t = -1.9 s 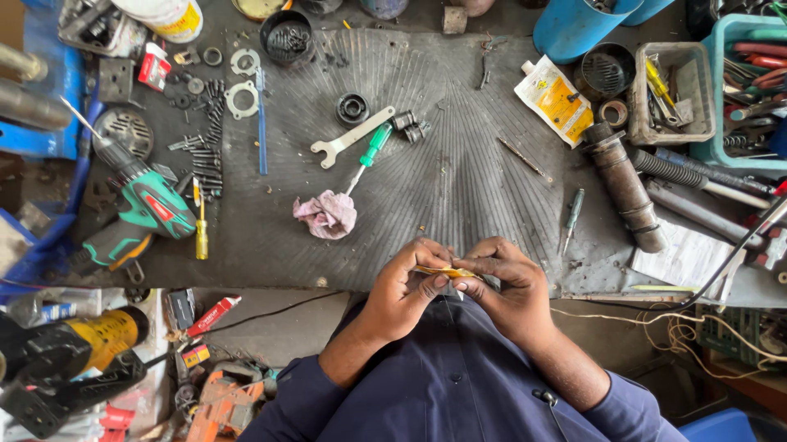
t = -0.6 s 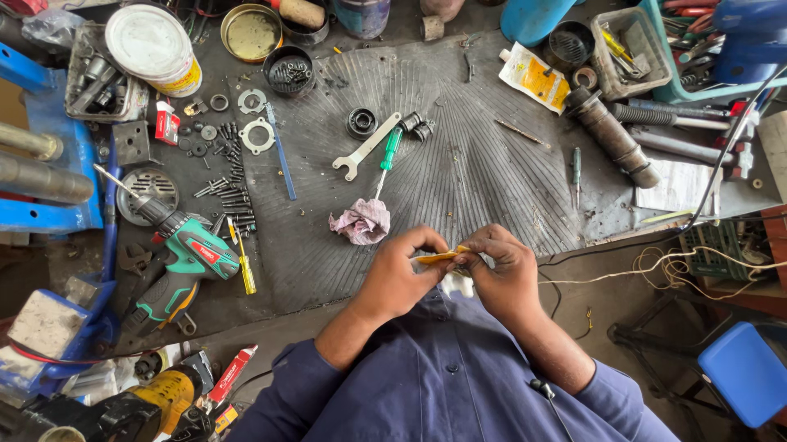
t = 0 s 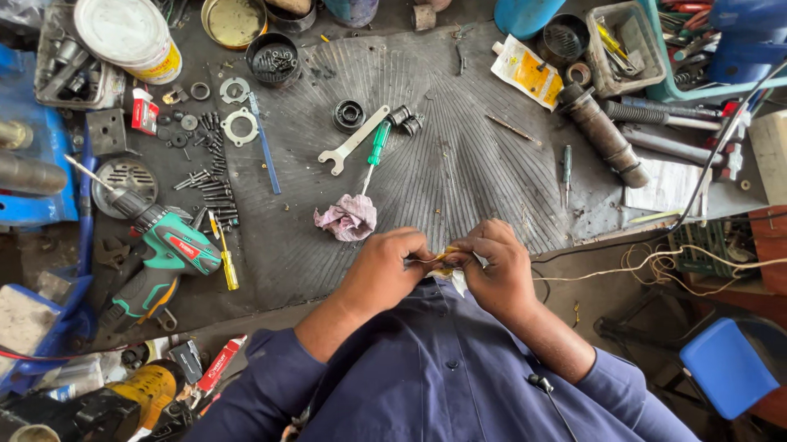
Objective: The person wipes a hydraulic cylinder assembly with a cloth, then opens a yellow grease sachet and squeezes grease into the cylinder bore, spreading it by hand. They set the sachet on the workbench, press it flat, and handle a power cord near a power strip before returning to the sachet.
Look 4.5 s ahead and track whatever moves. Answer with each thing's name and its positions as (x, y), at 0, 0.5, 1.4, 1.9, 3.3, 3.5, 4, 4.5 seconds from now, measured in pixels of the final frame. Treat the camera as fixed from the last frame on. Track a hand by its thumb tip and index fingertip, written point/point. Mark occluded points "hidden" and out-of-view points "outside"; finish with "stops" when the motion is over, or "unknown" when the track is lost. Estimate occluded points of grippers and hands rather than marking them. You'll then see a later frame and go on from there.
yellow and white grease sachet with bearing picture: (445, 266) (461, 234) (439, 217) stops
pink cloth rag: (347, 217) (347, 217) (347, 217) (347, 217) (347, 217) (347, 217) (363, 223) (473, 286)
left hand: (435, 262)/(427, 253) (445, 225)/(431, 232) (282, 410)/(276, 402) outside (261, 422)/(258, 401) (297, 332)/(297, 321) (369, 238)/(371, 227) (471, 295)/(479, 271)
right hand: (460, 252)/(457, 244) (473, 222)/(477, 216) (252, 370)/(191, 365) (87, 403)/outside (157, 395)/(77, 374) (325, 332)/(330, 266) (522, 238)/(435, 249) (537, 313)/(453, 292)

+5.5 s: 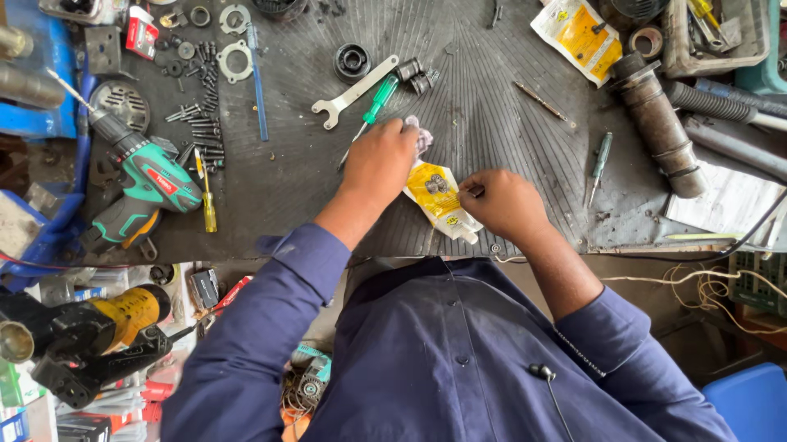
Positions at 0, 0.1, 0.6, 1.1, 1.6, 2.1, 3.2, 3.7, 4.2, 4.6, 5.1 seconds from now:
yellow and white grease sachet with bearing picture: (440, 200) (439, 200) (434, 212) (453, 198) (427, 163) (425, 178) (423, 166) (424, 164) (424, 165) (425, 167) (421, 158)
pink cloth rag: (418, 135) (417, 129) (426, 182) (413, 177) (404, 195) (320, 201) stops
left hand: (415, 148)/(411, 139) (422, 145)/(415, 133) (415, 190)/(416, 175) (412, 180)/(413, 175) (403, 192)/(393, 175) (372, 224)/(377, 198) (408, 254)/(412, 206) (409, 256)/(414, 207) (410, 256)/(415, 206) (411, 255)/(416, 207) (427, 253)/(420, 205)
right hand: (463, 195)/(465, 190) (461, 195)/(463, 189) (452, 202)/(462, 187) (467, 203)/(465, 188) (478, 177)/(481, 154) (429, 208)/(444, 168) (408, 193)/(493, 138) (410, 190)/(490, 136) (420, 189)/(502, 141) (431, 188)/(513, 126) (414, 181)/(484, 101)

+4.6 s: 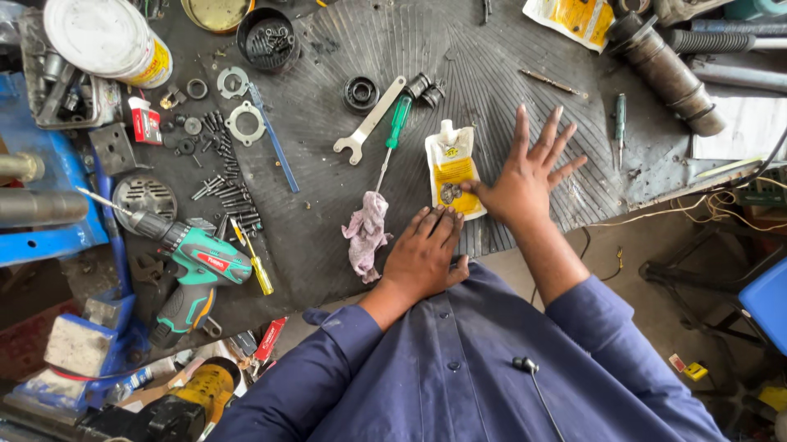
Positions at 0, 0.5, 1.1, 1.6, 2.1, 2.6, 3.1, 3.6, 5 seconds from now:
yellow and white grease sachet with bearing picture: (453, 172) (447, 165) (429, 153) (456, 164) (465, 171) (464, 167) (459, 166) (468, 162) (481, 163)
left hand: (467, 260)/(459, 213) (479, 252)/(460, 210) (505, 238)/(465, 200) (498, 241)/(482, 210) (504, 252)/(492, 210) (508, 250)/(495, 211) (510, 243)/(494, 207) (502, 248)/(492, 206) (505, 249)/(493, 203)
right hand: (462, 190)/(530, 111) (445, 188)/(498, 96) (424, 167)/(446, 79) (454, 186)/(463, 107) (465, 186)/(521, 96) (452, 188)/(515, 97) (443, 180)/(497, 93) (466, 200)/(541, 107) (464, 194)/(531, 97)

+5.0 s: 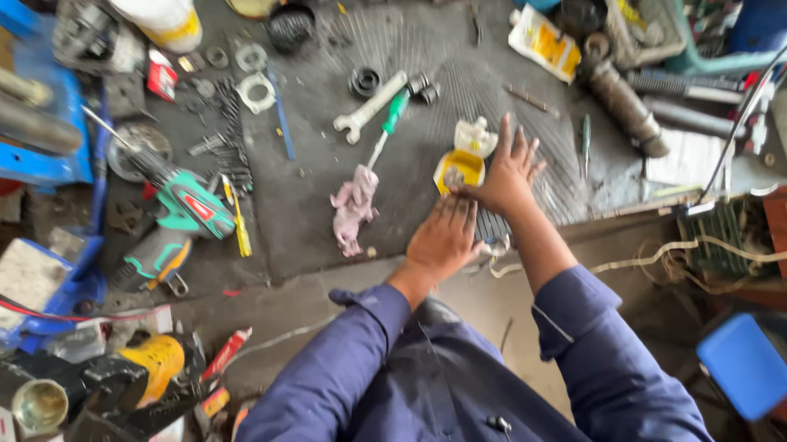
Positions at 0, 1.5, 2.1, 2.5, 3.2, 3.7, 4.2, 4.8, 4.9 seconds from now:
left hand: (481, 245)/(473, 197) (482, 247)/(472, 204) (484, 247)/(473, 208) (484, 245)/(474, 205) (486, 248)/(475, 206) (597, 283)/(587, 249) (656, 274)/(642, 259) (747, 240)/(737, 209) (712, 246)/(698, 221)
right hand: (448, 187)/(512, 103) (466, 177)/(543, 102) (455, 181)/(516, 102) (440, 163)/(482, 73) (550, 204)/(569, 184) (691, 314)/(642, 289) outside/(774, 276) (721, 224)/(726, 199) (717, 223)/(719, 193)

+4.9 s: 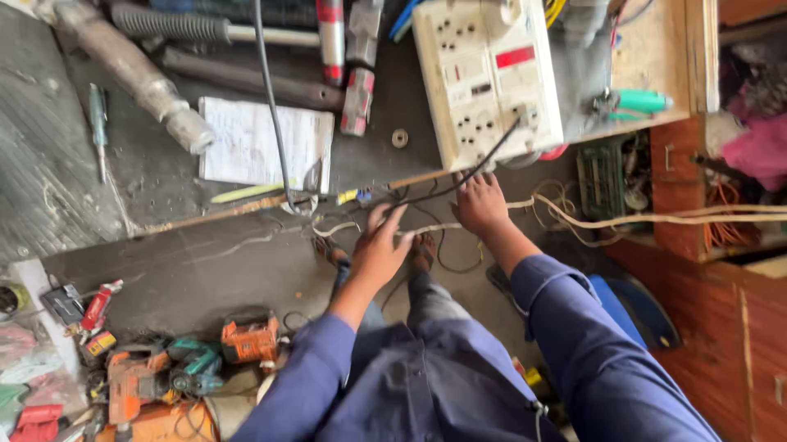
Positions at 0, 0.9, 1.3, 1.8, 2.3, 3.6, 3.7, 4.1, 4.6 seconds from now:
wooden drawer with white handle: (467, 174) (486, 219) (481, 216) (481, 216) (481, 216) (493, 234) stops
purple booklet with horse picture: hidden (460, 195) (463, 203) (454, 181) (444, 206) (466, 250) stops
crumpled white paper: hidden (447, 241) (453, 253) (458, 265) (463, 317) stops
left hand: (416, 235)/(408, 199) (470, 165)/(441, 134) (486, 208)/(470, 158) (483, 240)/(476, 193) (424, 209)/(416, 181) (468, 184)/(443, 158) (465, 172)/(436, 151) (455, 147)/(450, 132) (450, 140)/(438, 133)
right hand: (439, 201)/(447, 159) (443, 279)/(459, 239) (456, 313)/(470, 295) (403, 182)/(449, 141) (441, 219)/(451, 216) (502, 274)/(494, 263) stops

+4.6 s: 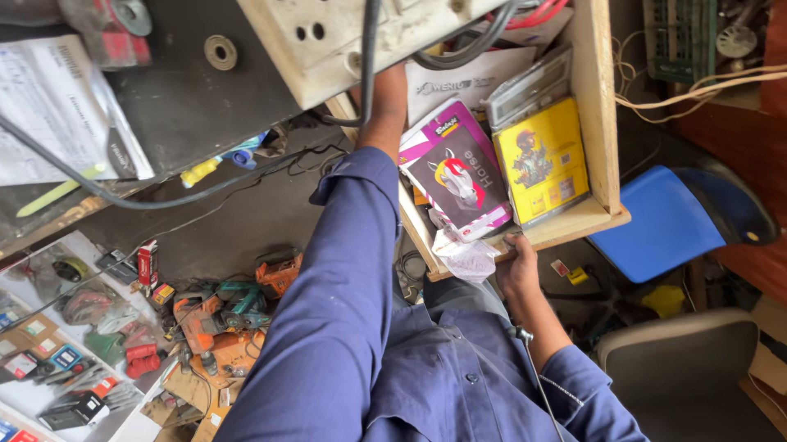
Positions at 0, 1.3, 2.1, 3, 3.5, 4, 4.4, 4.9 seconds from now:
wooden drawer with white handle: (492, 153) (412, 52) stops
small thin blade: hidden (277, 246) outside outside outside outside outside outside
left hand: (398, 11)/(382, 3) (259, 255)/(269, 238) outside outside outside outside outside outside
right hand: (505, 203)/(497, 193) (283, 249)/(282, 237) (5, 360)/outside outside outside outside outside outside

